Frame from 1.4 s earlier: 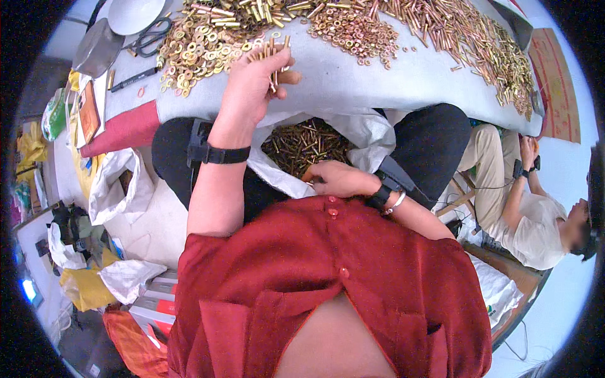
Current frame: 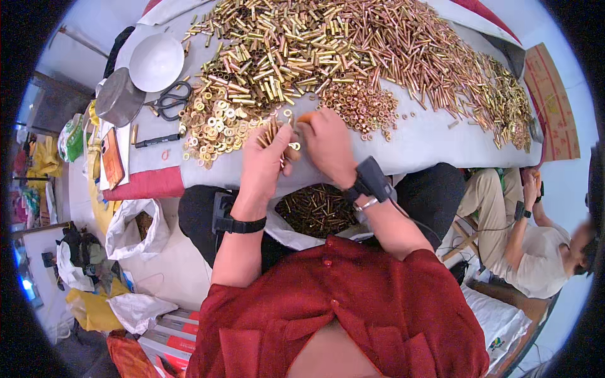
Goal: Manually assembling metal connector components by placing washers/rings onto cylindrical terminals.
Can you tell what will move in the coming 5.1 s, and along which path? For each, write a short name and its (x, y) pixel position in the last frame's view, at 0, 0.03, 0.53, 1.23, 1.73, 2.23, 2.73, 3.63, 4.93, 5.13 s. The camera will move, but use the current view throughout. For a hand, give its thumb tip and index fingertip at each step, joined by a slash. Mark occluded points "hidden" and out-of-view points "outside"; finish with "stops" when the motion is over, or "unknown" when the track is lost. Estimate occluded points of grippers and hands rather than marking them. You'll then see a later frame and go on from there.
bunch of copper-colored bolts: (270, 133) (272, 133) (298, 142) (277, 132) (300, 141) (296, 145) (292, 147) (312, 146) stops
left hand: (286, 128)/(287, 129) (286, 128)/(288, 130) (316, 142)/(316, 145) (294, 127)/(294, 126) (315, 142)/(313, 143) (311, 147)/(308, 143) (308, 146)/(308, 145) (326, 150)/(321, 148) (328, 145)/(323, 143) (329, 146)/(324, 144)
right hand: (303, 126)/(306, 119) (305, 126)/(308, 119) (326, 139)/(327, 130) (318, 95)/(319, 92) (331, 138)/(337, 135) (331, 145)/(330, 138) (332, 149)/(327, 143) (343, 146)/(341, 137) (338, 137)/(343, 134) (338, 136)/(339, 133)

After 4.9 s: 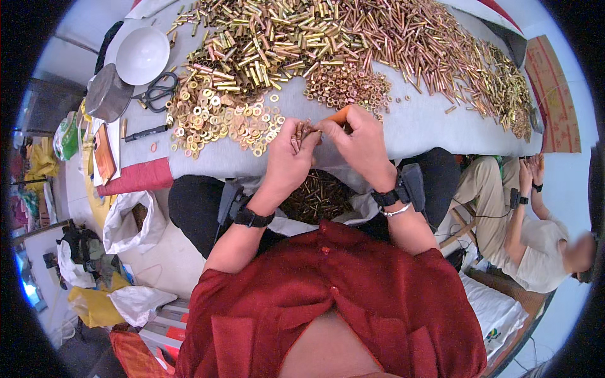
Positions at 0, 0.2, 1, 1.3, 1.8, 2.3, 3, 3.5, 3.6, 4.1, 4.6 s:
bunch of copper-colored bolts: (301, 135) (300, 135) (305, 140) (300, 134) (306, 142) (291, 130) (314, 156) (303, 143) (300, 137) (302, 140) (250, 121)
brass sleeve: hidden hidden hidden hidden hidden hidden hidden hidden (339, 79) (333, 121) (266, 106)
small hex nut: (321, 130) (321, 130) (324, 133) (326, 123) (323, 134) (315, 118) (343, 165) hidden hidden hidden hidden
left hand: (317, 134)/(312, 132) (318, 135)/(312, 133) (318, 138)/(310, 134) (317, 134)/(314, 131) (316, 139)/(311, 135) (309, 128)/(308, 130) (330, 159)/(333, 162) (323, 149)/(329, 147) (315, 141)/(321, 133) (322, 142)/(320, 142) (271, 113)/(275, 116)
right hand: (327, 126)/(332, 122) (326, 125)/(328, 122) (331, 129)/(334, 127) (337, 117)/(337, 113) (334, 134)/(333, 127) (374, 109)/(334, 119) (344, 86)/(345, 82) (338, 76)/(338, 59) (343, 92)/(343, 77) (333, 129)/(337, 113) (286, 105)/(287, 100)

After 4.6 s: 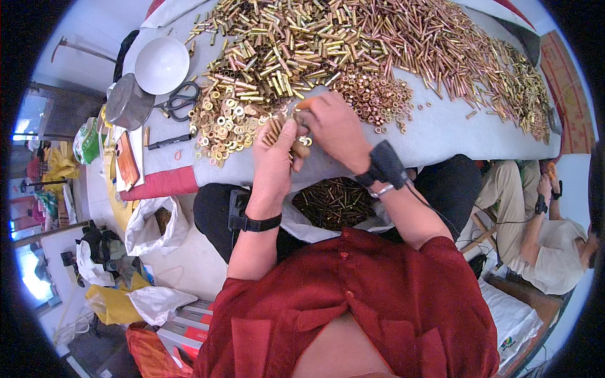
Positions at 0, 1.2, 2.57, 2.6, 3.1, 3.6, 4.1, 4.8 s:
bunch of copper-colored bolts: (274, 130) (319, 146) (323, 150) (321, 148) (316, 142) (325, 152) (316, 151) (314, 147)
brass sleeve: (289, 115) (338, 142) (347, 145) (345, 143) (340, 137) hidden hidden hidden
small hex nut: hidden (375, 128) (352, 140) (350, 138) (344, 133) hidden hidden hidden
left hand: (295, 122)/(298, 125) (336, 144)/(333, 147) (341, 152)/(338, 151) (341, 150)/(338, 149) (335, 142)/(335, 142) (347, 159)/(347, 153) (336, 149)/(336, 152) (333, 147)/(333, 147)
right hand: (309, 114)/(310, 109) (381, 135)/(389, 128) (369, 133)/(356, 144) (374, 131)/(351, 147) (381, 125)/(347, 135) (342, 60)/(356, 54) (353, 138)/(346, 127) (351, 145)/(342, 133)

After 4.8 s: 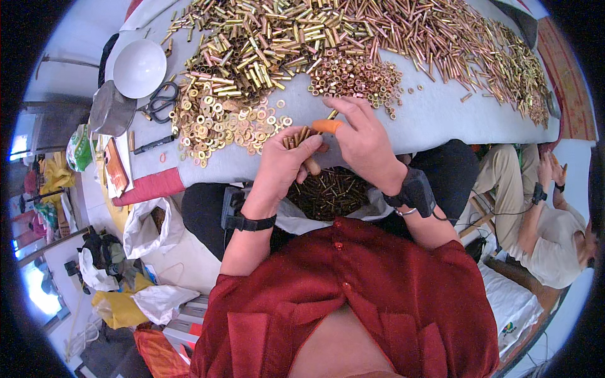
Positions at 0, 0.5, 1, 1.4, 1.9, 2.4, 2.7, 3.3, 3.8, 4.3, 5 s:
bunch of copper-colored bolts: (298, 139) (260, 130) (274, 133) (287, 134) (296, 135) (304, 138) (301, 142) (303, 135) (304, 135) (311, 129) (311, 136)
brass sleeve: (313, 132) (280, 113) (295, 121) (309, 126) (316, 128) (317, 132) (324, 138) (323, 129) (322, 128) (330, 124) (323, 128)
flat brass washer: hidden (280, 104) (297, 117) (311, 121) (320, 124) (322, 130) (327, 135) (326, 127) (325, 125) hidden hidden
left hand: (318, 137)/(319, 137) (282, 121)/(282, 120) (290, 126)/(291, 125) (306, 129)/(306, 132) (314, 133)/(311, 133) (318, 137)/(308, 133) (321, 142)/(318, 143) (322, 133)/(318, 132) (321, 133)/(317, 132) (326, 130)/(319, 127) (323, 134)/(316, 132)
right hand: (337, 135)/(327, 123) (300, 105)/(296, 95) (307, 114)/(309, 112) (326, 148)/(332, 135) (347, 120)/(345, 111) (338, 129)/(331, 120) (338, 135)/(333, 127) (332, 116)/(339, 120) (337, 124)/(334, 120) (338, 119)/(330, 112) (336, 122)/(336, 117)

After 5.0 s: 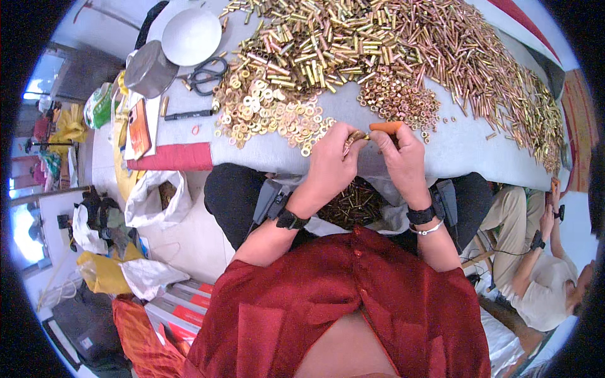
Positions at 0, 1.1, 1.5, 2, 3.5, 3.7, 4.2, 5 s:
bunch of copper-colored bolts: (351, 142) (328, 134) (350, 168) (328, 135) (332, 135) (331, 132) (335, 135) (344, 143)
brass sleeve: hidden (331, 88) (331, 88) (363, 112) (353, 135) (353, 131) (355, 132) (365, 139)
small hex nut: (370, 137) (353, 123) hidden hidden hidden hidden hidden hidden
small hex nut: hidden hidden hidden hidden hidden hidden (402, 130) (370, 136)
flat brass washer: hidden hidden hidden hidden (355, 131) (356, 128) (357, 129) (367, 137)
left hand: (362, 142)/(356, 138) (347, 130)/(350, 129) (369, 173)/(371, 176) (348, 133)/(352, 130) (350, 136)/(349, 137) (347, 132)/(346, 134) (351, 133)/(350, 136) (360, 141)/(356, 140)
right hand: (377, 133)/(376, 129) (407, 115)/(369, 119) (341, 98)/(344, 87) (376, 118)/(369, 105) (360, 139)/(366, 133) (356, 153)/(366, 141) (400, 133)/(407, 127) (376, 140)/(374, 129)

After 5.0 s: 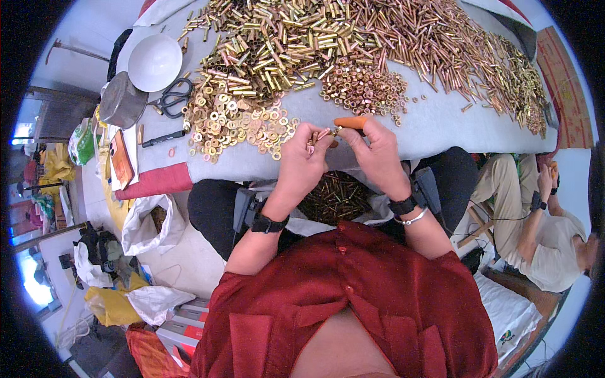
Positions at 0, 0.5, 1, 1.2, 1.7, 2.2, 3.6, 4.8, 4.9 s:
bunch of copper-colored bolts: (315, 141) (301, 135) (316, 152) (319, 153) (298, 136) (303, 141) (286, 122) (315, 141) (315, 143)
brass sleeve: (333, 133) (324, 126) (341, 155) hidden hidden hidden hidden hidden hidden
brass sleeve: (302, 87) (302, 87) (302, 87) (312, 90) (338, 97) (333, 115) (301, 110) (335, 134) (335, 135)
small hex nut: (339, 129) (328, 120) (349, 156) hidden hidden hidden hidden hidden hidden
flat brass washer: (337, 131) (327, 123) (346, 156) hidden hidden hidden hidden hidden hidden
left hand: (330, 137)/(326, 136) (321, 129)/(321, 132) (338, 156)/(336, 155) (338, 158)/(336, 153) (316, 130)/(316, 134) (326, 139)/(322, 136) (296, 111)/(299, 113) (332, 137)/(330, 136) (333, 138)/(331, 137)
right hand: (345, 132)/(342, 122) (377, 109)/(343, 110) (330, 97)/(329, 93) (310, 90)/(304, 83) (339, 103)/(338, 92) (337, 116)/(335, 102) (332, 119)/(333, 109) (393, 129)/(397, 121) (376, 131)/(375, 119)

